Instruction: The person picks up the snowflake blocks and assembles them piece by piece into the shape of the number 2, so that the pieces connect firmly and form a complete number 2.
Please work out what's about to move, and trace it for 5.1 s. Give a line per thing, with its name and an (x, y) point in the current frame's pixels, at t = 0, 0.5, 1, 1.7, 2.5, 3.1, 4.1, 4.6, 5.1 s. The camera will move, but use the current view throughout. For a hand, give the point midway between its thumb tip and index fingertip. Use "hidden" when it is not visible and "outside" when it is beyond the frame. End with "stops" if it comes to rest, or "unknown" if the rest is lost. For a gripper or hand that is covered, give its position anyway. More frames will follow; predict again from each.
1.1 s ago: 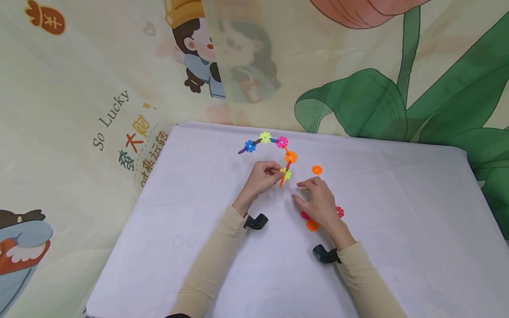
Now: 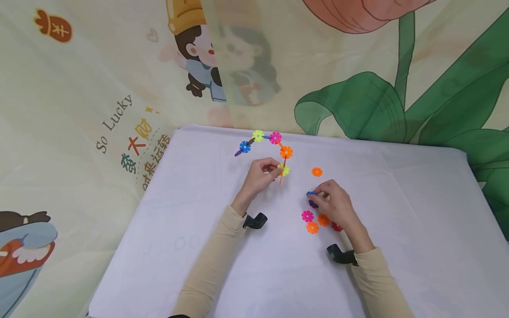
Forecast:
blue snowflake block: (312, 193) (286, 190) (286, 189) (283, 188) (285, 185) (284, 184) (280, 186) (279, 182) (282, 178)
pink snowflake block: (307, 216) (307, 216) (307, 216) (307, 216) (307, 216) (308, 215) (314, 218) (301, 204) (287, 190)
right hand: (308, 200) (284, 192) (285, 189) (283, 188) (287, 190) (306, 212) (313, 221) (302, 206) (286, 192)

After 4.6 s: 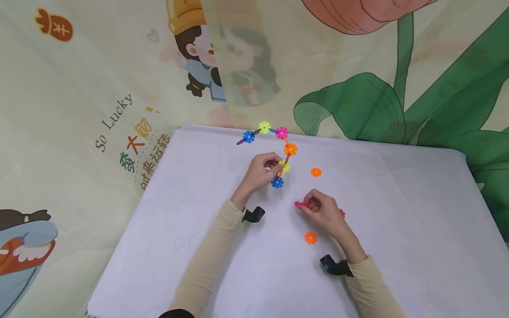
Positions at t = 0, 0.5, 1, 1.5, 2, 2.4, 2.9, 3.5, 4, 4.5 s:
curved chain of multicolored snowflake blocks: (290, 149) (288, 143) (286, 141) (287, 141) (294, 143) (301, 146) (301, 145) (297, 140) stops
blue snowflake block: (277, 182) (280, 178) (281, 178) (283, 177) (284, 178) (285, 179) (287, 180) (291, 177) stops
pink snowflake block: (299, 204) (285, 191) (284, 188) (283, 187) (282, 187) (283, 189) (284, 188) (288, 187) stops
right hand: (300, 207) (284, 193) (283, 190) (281, 190) (280, 190) (280, 190) (282, 188) (285, 188) stops

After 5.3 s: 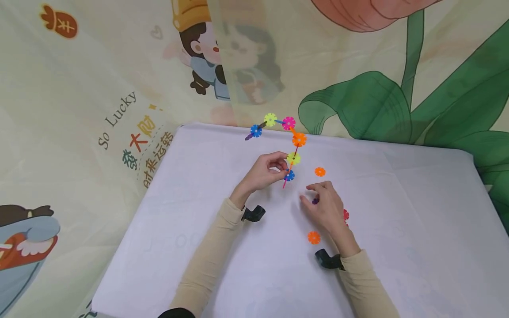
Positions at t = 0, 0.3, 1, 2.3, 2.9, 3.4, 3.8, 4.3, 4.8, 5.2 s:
curved chain of multicolored snowflake blocks: (299, 140) (298, 140) (290, 133) (292, 131) (286, 130) (305, 139) (313, 149) (308, 149) stops
purple snowflake block: (316, 201) (319, 201) (290, 191) (292, 186) (294, 185) (285, 189) (280, 191) (278, 194) (283, 190) (282, 191)
left hand: (288, 166) (287, 166) (287, 162) (289, 161) (287, 161) (293, 167) (293, 173) (290, 175) stops
right hand: (302, 193) (316, 202) (291, 190) (293, 186) (294, 185) (288, 187) (295, 179) stops

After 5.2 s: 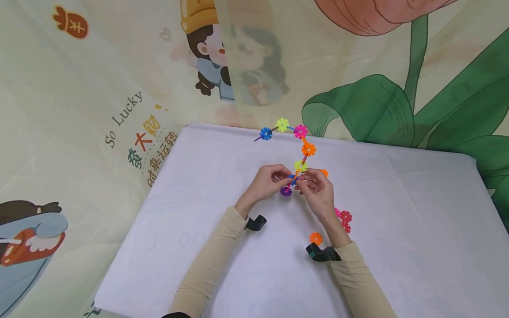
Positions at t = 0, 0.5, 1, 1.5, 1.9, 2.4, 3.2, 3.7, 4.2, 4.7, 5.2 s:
curved chain of multicolored snowflake blocks: (309, 149) (314, 144) (313, 143) (314, 142) (312, 144) (306, 145) (297, 139) (297, 139) (297, 139) (303, 140) (301, 138)
orange snowflake block: (330, 225) (330, 225) (330, 225) (330, 225) (330, 225) (330, 225) (330, 224) (329, 222) (316, 201) (301, 194) (300, 191)
right hand: (298, 177) (300, 176) (301, 176) (301, 176) (301, 177) (298, 178) (332, 226) (331, 223) (317, 198) (303, 189) (299, 189)

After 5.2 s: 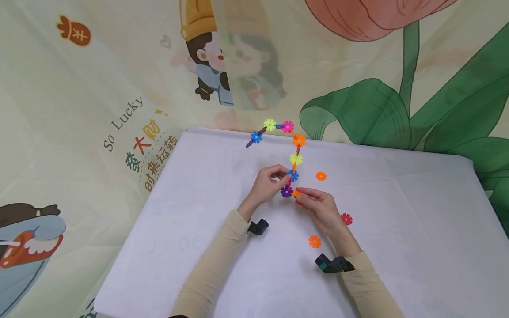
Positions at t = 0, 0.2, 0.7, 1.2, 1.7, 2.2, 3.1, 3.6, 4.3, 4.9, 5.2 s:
curved chain of multicolored snowflake blocks: (298, 140) (301, 140) (305, 141) (312, 144) (313, 144) (308, 142) (316, 149) (316, 149) (300, 138) stops
orange snowflake block: (297, 193) (297, 193) (294, 193) (292, 193) (290, 193) (293, 190) (287, 189) (285, 189) (295, 187) stops
right hand: (297, 192) (295, 193) (293, 193) (291, 193) (290, 193) (293, 190) (287, 189) (286, 189) (294, 186) stops

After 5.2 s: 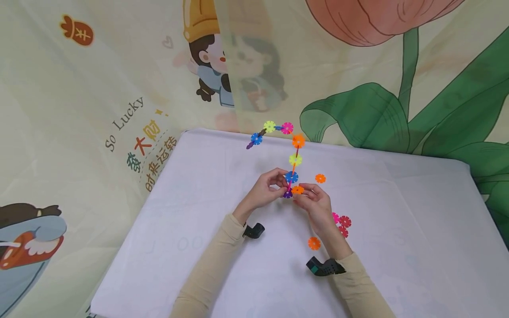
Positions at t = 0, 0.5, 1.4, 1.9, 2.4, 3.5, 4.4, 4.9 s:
curved chain of multicolored snowflake blocks: (298, 141) (294, 153) (290, 164) (289, 166) (289, 165) (288, 163) stops
blue snowflake block: (292, 178) (290, 184) (286, 189) stops
pink snowflake block: (289, 186) (287, 194) (285, 198) (283, 199) (284, 198) stops
purple snowflake block: (287, 193) (286, 201) (283, 206) (282, 207) (283, 206) stops
orange snowflake block: (298, 190) (295, 196) (290, 203) stops
left hand: (288, 183) (285, 190) (282, 196) (280, 198) stops
right hand: (297, 189) (295, 196) (290, 200) stops

